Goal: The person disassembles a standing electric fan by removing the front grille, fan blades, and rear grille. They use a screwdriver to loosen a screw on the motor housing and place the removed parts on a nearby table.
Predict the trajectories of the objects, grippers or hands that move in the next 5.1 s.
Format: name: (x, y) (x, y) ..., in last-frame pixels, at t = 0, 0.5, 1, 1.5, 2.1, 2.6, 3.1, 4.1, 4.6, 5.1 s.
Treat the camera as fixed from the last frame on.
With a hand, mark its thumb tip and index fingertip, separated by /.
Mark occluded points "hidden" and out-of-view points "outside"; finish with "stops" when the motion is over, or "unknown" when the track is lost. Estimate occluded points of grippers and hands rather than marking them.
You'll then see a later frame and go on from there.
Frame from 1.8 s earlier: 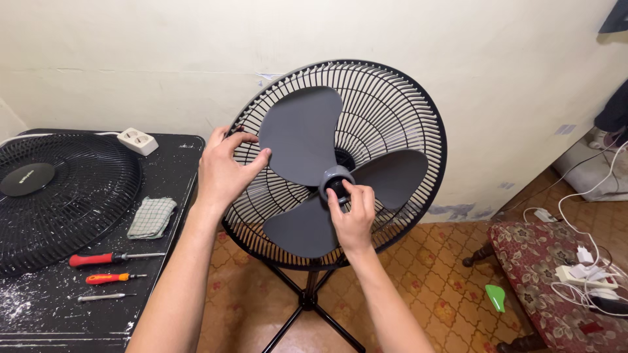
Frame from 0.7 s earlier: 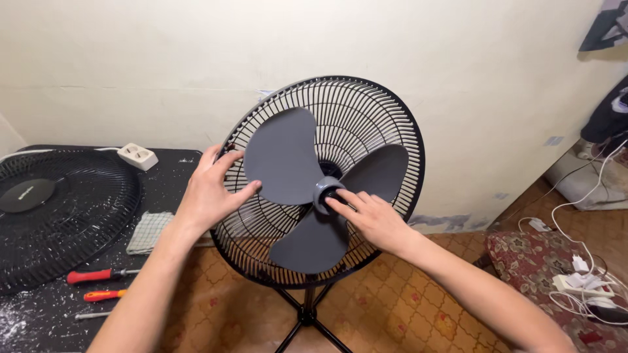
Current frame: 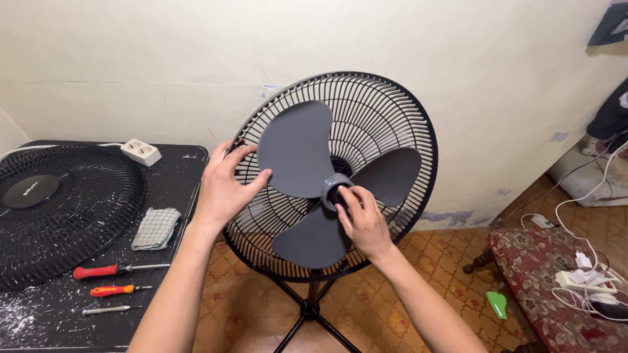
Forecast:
right hand: (337, 207)/(343, 187) (339, 208)/(347, 187) (350, 214)/(335, 195) (338, 211)/(350, 194) (337, 206)/(347, 187) (328, 208)/(335, 190) (346, 213)/(328, 195) (340, 208)/(346, 188) (348, 212)/(332, 195) (341, 208)/(344, 190)

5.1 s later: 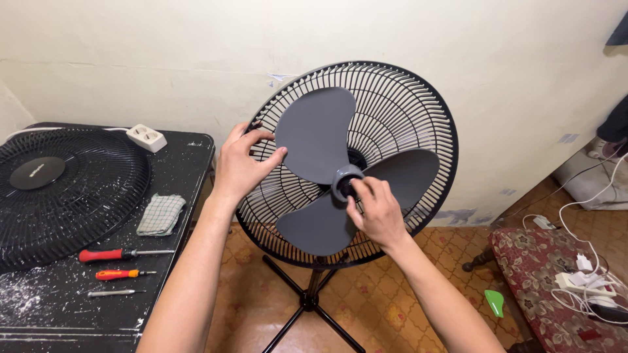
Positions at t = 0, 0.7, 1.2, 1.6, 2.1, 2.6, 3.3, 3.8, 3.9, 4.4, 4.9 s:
black round blade cap: (349, 186) (347, 186) (349, 185) (350, 188) (350, 186) (355, 192) (382, 209) (381, 231) (374, 237) (370, 233) (371, 228)
left hand: (283, 151)/(271, 140) (281, 151)/(270, 140) (283, 152)/(272, 142) (283, 151)/(272, 141) (283, 152)/(272, 142) (282, 152)/(265, 135) (371, 225)/(366, 193) (343, 207)/(376, 190) (320, 196)/(377, 182) (311, 197)/(384, 170) (313, 195)/(384, 167)
right hand: (352, 198)/(356, 180) (343, 196)/(353, 180) (361, 205)/(343, 191) (346, 199)/(358, 180) (355, 202)/(344, 182) (351, 203)/(361, 186) (397, 211)/(379, 205) (386, 241)/(383, 218) (371, 251)/(376, 225) (368, 249)/(380, 225) (403, 240)/(373, 229)

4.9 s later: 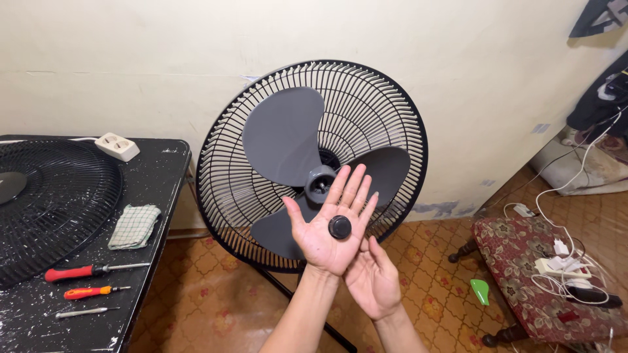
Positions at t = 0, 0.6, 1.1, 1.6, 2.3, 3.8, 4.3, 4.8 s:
black round blade cap: (339, 227) (301, 236) (196, 236) (76, 294) (61, 341) outside outside outside
left hand: (280, 197)/(350, 165) (248, 203)/(317, 172) (228, 237)/(221, 206) (123, 290)/(114, 260) (97, 321)/(80, 314) outside/(86, 346) outside outside
right hand: (374, 237)/(345, 228) (321, 252)/(325, 222) (231, 242)/(226, 214) (129, 287)/(109, 265) (189, 271)/(176, 262) (237, 252)/(225, 247) (245, 242)/(234, 237) (274, 216)/(266, 211)

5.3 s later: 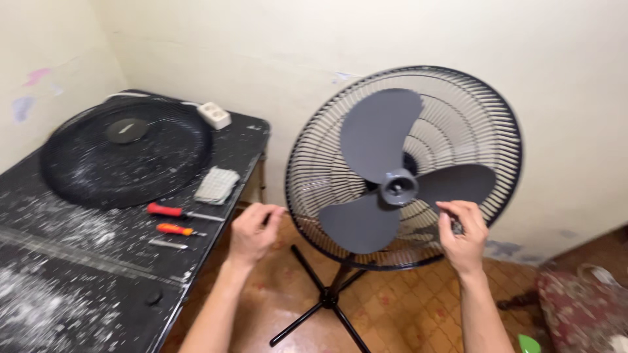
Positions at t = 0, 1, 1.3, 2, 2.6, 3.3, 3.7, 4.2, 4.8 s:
gray three-blade fan propeller: (397, 187) (410, 186) (409, 186) (412, 192) (404, 206) (410, 207) (437, 200) (446, 202) (449, 196)
left hand: (280, 212)/(278, 209) (391, 196)/(390, 183) (392, 197)/(389, 185) (396, 207)/(387, 189) (390, 224)/(382, 204) (366, 214)/(374, 212) (389, 203)/(384, 182) (384, 194)/(392, 184) (388, 194)/(391, 182)
right hand: (444, 213)/(442, 204) (406, 205)/(397, 195) (409, 201)/(401, 196) (416, 205)/(408, 203) (409, 218)/(403, 215) (424, 213)/(420, 229) (447, 207)/(422, 206) (455, 210)/(429, 210) (455, 203)/(432, 206)

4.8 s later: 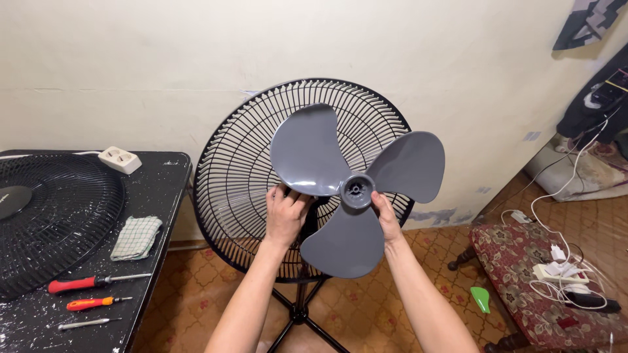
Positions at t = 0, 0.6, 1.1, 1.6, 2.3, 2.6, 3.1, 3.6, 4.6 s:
gray three-blade fan propeller: (357, 190) (335, 206) (327, 223) (340, 220) (339, 220) (326, 207) (333, 213) (319, 225) (308, 211)
left hand: (313, 200)/(312, 187) (314, 228)/(319, 208) (319, 242)/(319, 228) (325, 241)/(314, 232) (308, 262)/(321, 214) (304, 245)/(309, 206) (311, 250)/(314, 212) (292, 225)/(313, 235) (290, 238)/(306, 232)
right hand: (374, 192)/(356, 200) (357, 204)/(342, 214) (352, 220)/(330, 234) (363, 225)/(346, 223) (346, 239)/(342, 231) (370, 231)/(365, 226) (346, 228)/(338, 231) (333, 251)/(333, 232) (345, 237)/(337, 228)

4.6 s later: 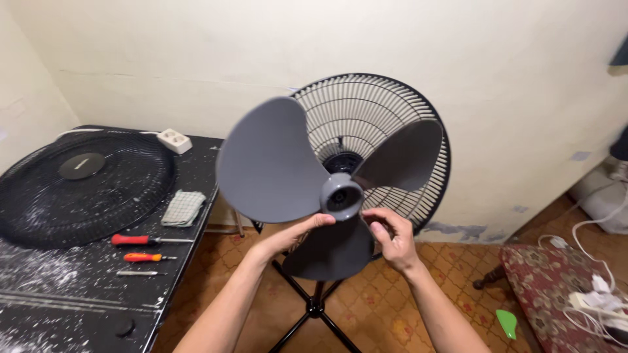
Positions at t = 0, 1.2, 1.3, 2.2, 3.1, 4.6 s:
gray three-blade fan propeller: (341, 196) outside outside outside outside outside
left hand: (324, 218)/(338, 216) outside outside outside outside (243, 179)/(229, 162)
right hand: (374, 225)/(367, 215) (118, 266)/(117, 274) (112, 271)/(108, 280) (73, 297)/(44, 275) (53, 306)/(28, 286) (414, 225)/(410, 227)

